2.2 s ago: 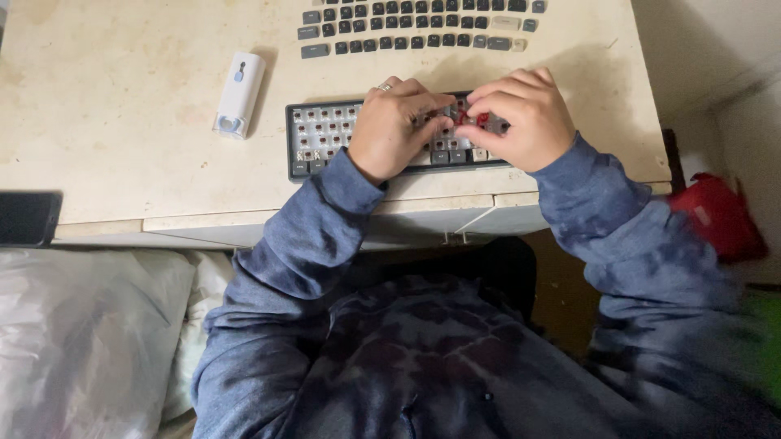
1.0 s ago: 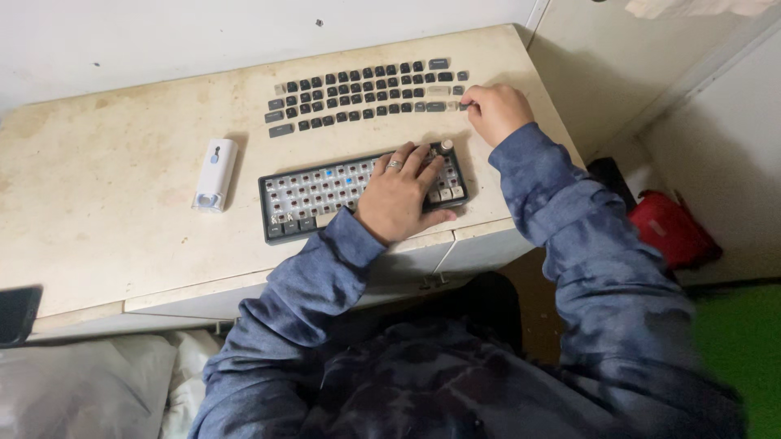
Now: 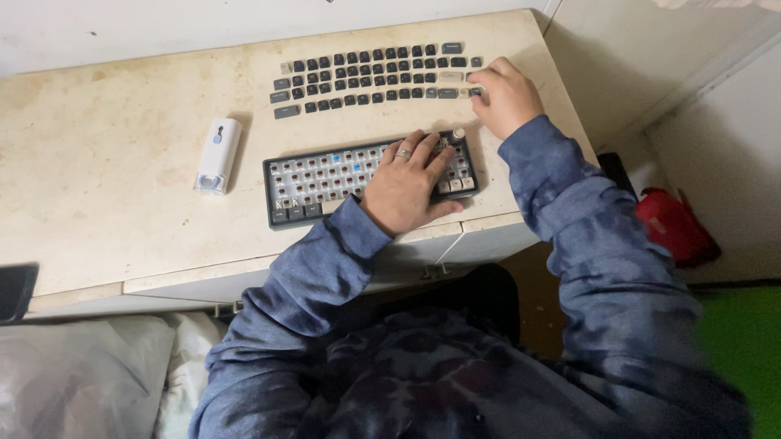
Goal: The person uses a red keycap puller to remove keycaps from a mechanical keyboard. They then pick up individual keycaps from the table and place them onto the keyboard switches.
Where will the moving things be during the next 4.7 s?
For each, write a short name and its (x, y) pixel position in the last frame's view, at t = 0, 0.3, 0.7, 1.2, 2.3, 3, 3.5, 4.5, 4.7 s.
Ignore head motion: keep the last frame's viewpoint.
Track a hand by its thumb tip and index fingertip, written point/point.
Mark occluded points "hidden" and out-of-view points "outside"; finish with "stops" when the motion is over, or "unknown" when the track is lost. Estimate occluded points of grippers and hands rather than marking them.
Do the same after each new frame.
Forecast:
left hand: (460, 209)/(445, 146) (461, 210)/(447, 148) (460, 212)/(447, 149) (461, 210)/(447, 149) (349, 225)/(299, 167) (345, 233)/(294, 169) (350, 210)/(304, 156) (293, 100)/(308, 96) (292, 105)/(306, 98)
right hand: (475, 98)/(472, 83) (482, 99)/(467, 90) (485, 95)/(471, 80) (475, 106)/(452, 93) (439, 145)/(430, 135) (430, 178)/(434, 160) (422, 136)/(411, 131) (355, 93)/(323, 93) (355, 95)/(325, 96)

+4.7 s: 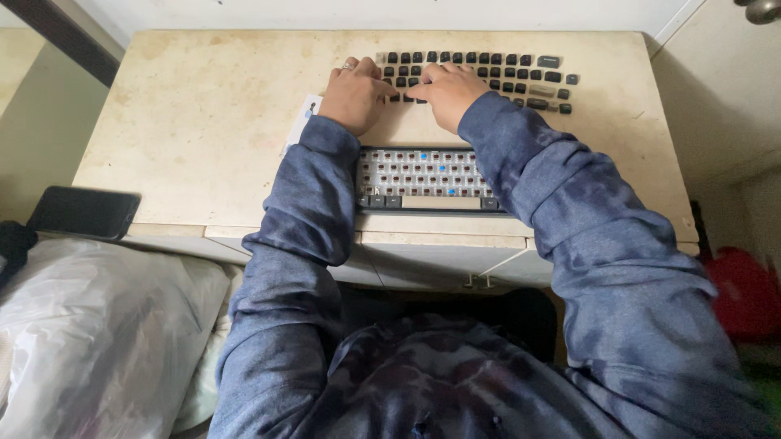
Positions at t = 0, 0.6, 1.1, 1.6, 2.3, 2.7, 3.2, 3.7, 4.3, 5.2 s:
black keycap: (397, 105) (397, 105) (377, 98) (374, 99) (390, 99) stops
black keycap: (410, 105) (410, 105) (392, 96) (396, 100) (396, 100) (396, 100) (404, 97) stops
left hand: (379, 100)/(392, 95) (373, 100)/(376, 91) (365, 94)/(369, 93) (365, 91)/(368, 90) (356, 86)/(361, 82) (365, 94)/(369, 92) (382, 103)/(392, 93) (384, 107)/(393, 92) (384, 105)/(392, 87) (380, 103)/(390, 86)
right hand: (440, 99)/(410, 96) (424, 91)/(422, 88) (401, 88)/(399, 91) (397, 85)/(396, 88) (432, 87)/(426, 81) (419, 92)/(416, 89) (415, 91)/(412, 89) (423, 83)/(414, 83) (422, 93)/(420, 92) (444, 87)/(440, 83)

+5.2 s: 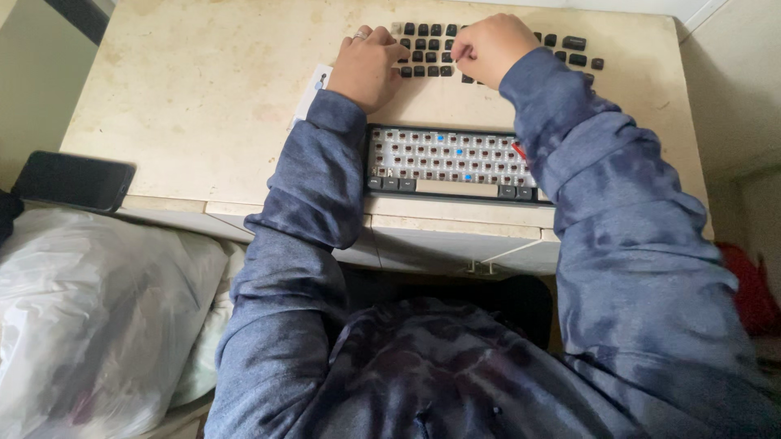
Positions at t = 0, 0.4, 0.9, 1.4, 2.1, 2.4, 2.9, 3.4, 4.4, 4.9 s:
black keycap: (467, 79) (461, 71) hidden hidden (479, 77) (491, 74) stops
left hand: (392, 75)/(403, 56) (393, 76)/(405, 56) (430, 90)/(444, 66) (430, 92)/(451, 68) (424, 86)/(443, 59) (421, 86)/(442, 59) (417, 87)/(438, 59) (418, 89)/(435, 57) stops
right hand: (461, 60)/(457, 55) (464, 70)/(461, 64) (475, 61)/(464, 64) (476, 63)/(467, 65) (480, 72)/(477, 69) (499, 79)/(498, 72) (492, 61)/(488, 60) (510, 77)/(505, 76) (545, 80)/(542, 72) (551, 68)/(549, 66)

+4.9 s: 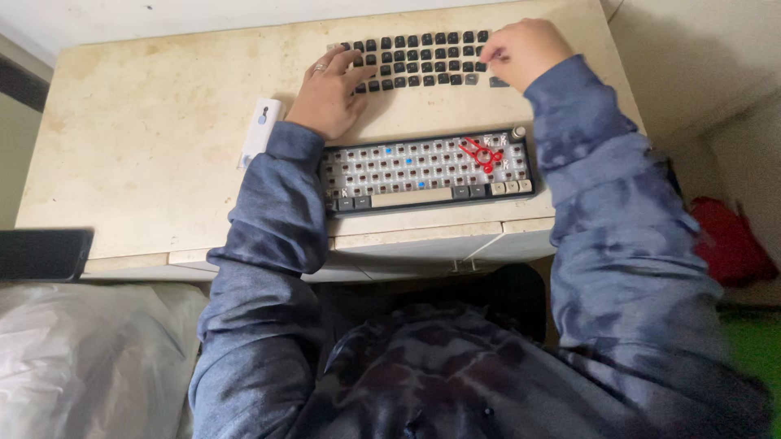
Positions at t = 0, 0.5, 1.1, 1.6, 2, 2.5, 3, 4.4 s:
left hand: (362, 100)/(372, 68) (362, 100)/(371, 69) (361, 100)/(371, 70) (360, 102)/(371, 70) (361, 101)/(371, 71) (361, 104)/(371, 73) (360, 104)/(369, 72) (375, 228)/(327, 138)
right hand: (488, 60)/(486, 58) (494, 74)/(492, 68) (519, 82)/(522, 71) (538, 90)/(536, 74) (528, 83)/(532, 68) (537, 62)/(529, 61) (498, 84)/(499, 78) (489, 173)/(485, 160)

